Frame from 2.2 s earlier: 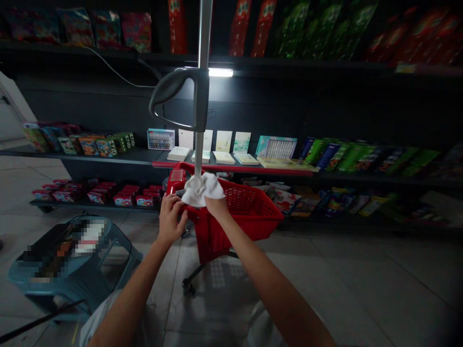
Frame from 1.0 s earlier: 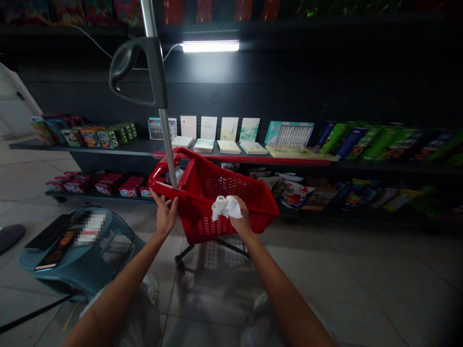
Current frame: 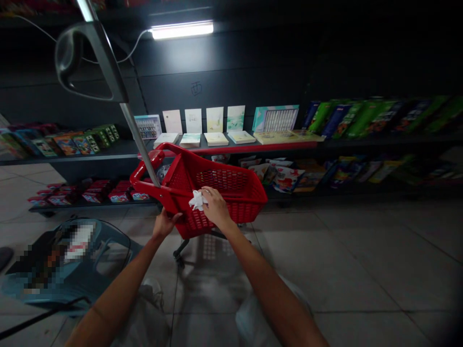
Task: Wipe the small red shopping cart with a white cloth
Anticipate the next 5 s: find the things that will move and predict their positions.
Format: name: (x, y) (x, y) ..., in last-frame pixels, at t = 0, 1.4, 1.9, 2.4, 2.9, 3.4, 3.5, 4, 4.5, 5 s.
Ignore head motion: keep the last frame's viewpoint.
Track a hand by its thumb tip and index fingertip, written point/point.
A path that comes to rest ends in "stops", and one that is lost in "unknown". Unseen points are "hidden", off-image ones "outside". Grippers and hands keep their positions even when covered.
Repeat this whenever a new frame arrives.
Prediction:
small red shopping cart: (203, 193) (190, 191) (188, 189) (188, 188) (187, 188) (192, 189) stops
white cloth: (198, 200) (236, 188) (205, 193) (182, 204) (212, 185) (209, 188) (205, 192) (186, 195) (236, 190) (203, 194)
left hand: (181, 214)/(173, 209) (173, 210)/(163, 203) (176, 210)/(165, 202) unknown
right hand: (206, 202)/(198, 192) (240, 191)/(238, 180) (206, 199)/(211, 188) (187, 207)/(186, 198) (218, 184)/(216, 179) (215, 189)/(213, 187) (212, 192)/(209, 189) (197, 200)/(190, 192) (242, 192)/(241, 187) (211, 197)/(208, 192)

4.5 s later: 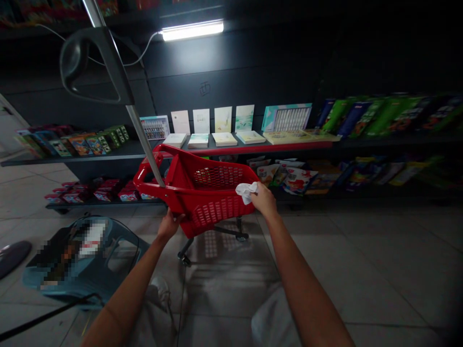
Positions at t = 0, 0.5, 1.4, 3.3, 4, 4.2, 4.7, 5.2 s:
white cloth: (246, 191) (213, 194) (214, 194) (208, 196) (212, 197) (213, 196) (206, 196) (221, 199)
left hand: (183, 214)/(177, 207) (197, 210)/(196, 208) (202, 213)/(201, 191) unknown
right hand: (252, 193)/(250, 188) (221, 197)/(218, 192) (222, 199)/(218, 192) (220, 199)/(215, 193) (219, 198)/(215, 192) (225, 197)/(220, 192) (209, 204)/(208, 191) (230, 200)/(226, 195)

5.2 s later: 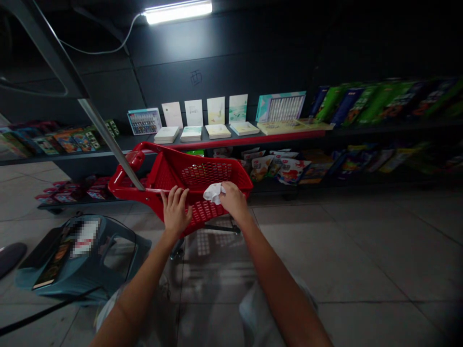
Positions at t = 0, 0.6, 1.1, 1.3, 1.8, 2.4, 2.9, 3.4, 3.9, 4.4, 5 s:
white cloth: (213, 193) (198, 194) (201, 196) (202, 197) (223, 193) (221, 193) (220, 191) (228, 190) (198, 190) (224, 189) (212, 190)
left hand: (189, 205)/(189, 189) (190, 206)/(192, 190) (185, 209)/(186, 192) (178, 210)/(178, 190) (174, 211)/(175, 189) (172, 206)/(157, 193) (177, 212)/(164, 193) (178, 214)/(167, 194) (180, 213)/(167, 193) (180, 212)/(167, 194) (183, 211)/(167, 193)
right hand: (222, 193)/(219, 189) (196, 206)/(196, 189) (210, 198)/(203, 191) (211, 197)/(204, 190) (232, 192)/(225, 187) (230, 192)/(222, 186) (229, 192)/(220, 185) (237, 191)/(229, 184) (201, 199)/(197, 184) (232, 190)/(226, 183) (218, 191)/(213, 183)

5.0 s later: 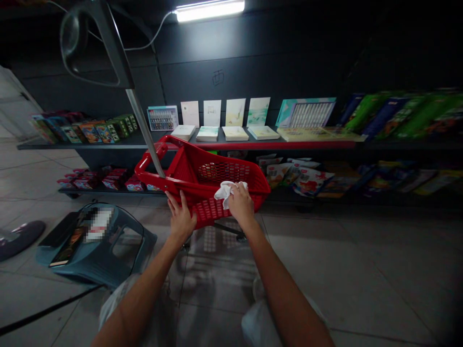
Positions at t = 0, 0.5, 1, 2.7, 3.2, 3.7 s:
small red shopping cart: (205, 183) (204, 184) (204, 185) (215, 184) (214, 182) (213, 181)
white cloth: (226, 192) (231, 192) (242, 194) hidden (269, 191) (205, 211)
left hand: (194, 210)/(181, 190) (193, 211)/(181, 190) (194, 211)/(180, 191) (194, 206)/(192, 203) stops
right hand: (233, 194)/(228, 185) (240, 196)/(233, 185) (252, 198)/(243, 186) unknown

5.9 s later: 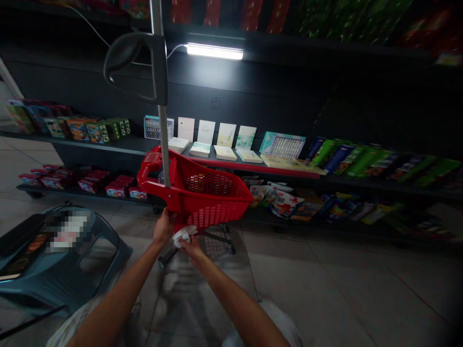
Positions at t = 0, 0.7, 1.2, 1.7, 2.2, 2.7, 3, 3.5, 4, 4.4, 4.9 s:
small red shopping cart: (195, 195) (196, 195) (194, 195) (196, 194) (195, 196) (188, 199) (183, 200) (179, 200) stops
white cloth: hidden (230, 217) (228, 198) (224, 197) (222, 201) (212, 212) (207, 218) (219, 224) (218, 225) (219, 233) (222, 235)
left hand: (175, 214)/(174, 212) (173, 216)/(172, 212) (176, 221)/(165, 206) (185, 232)/(171, 211) (184, 229)/(167, 212) (177, 222)/(153, 212) (183, 224)/(160, 213) (180, 220)/(160, 205) (200, 234)/(206, 216) (193, 235)/(198, 220) (183, 232)/(187, 221)

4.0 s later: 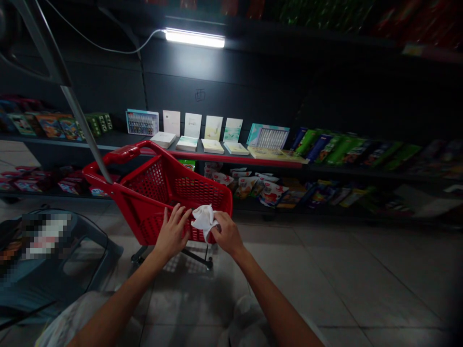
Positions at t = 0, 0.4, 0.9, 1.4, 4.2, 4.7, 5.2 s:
small red shopping cart: (163, 197) (163, 198) (162, 200) (159, 199) (157, 201) stops
white cloth: (203, 219) (204, 226) (208, 228) (229, 202) (234, 209) (217, 243) (238, 214)
left hand: (187, 229)/(192, 210) (179, 230)/(184, 215) (168, 228)/(173, 217) (175, 226)/(177, 217) (187, 227)/(183, 225) stops
right hand: (215, 226)/(210, 222) (215, 234)/(211, 230) (219, 235)/(214, 226) (232, 211)/(233, 205) (227, 213)/(228, 210) (214, 237)/(215, 236) (230, 214)/(235, 214)

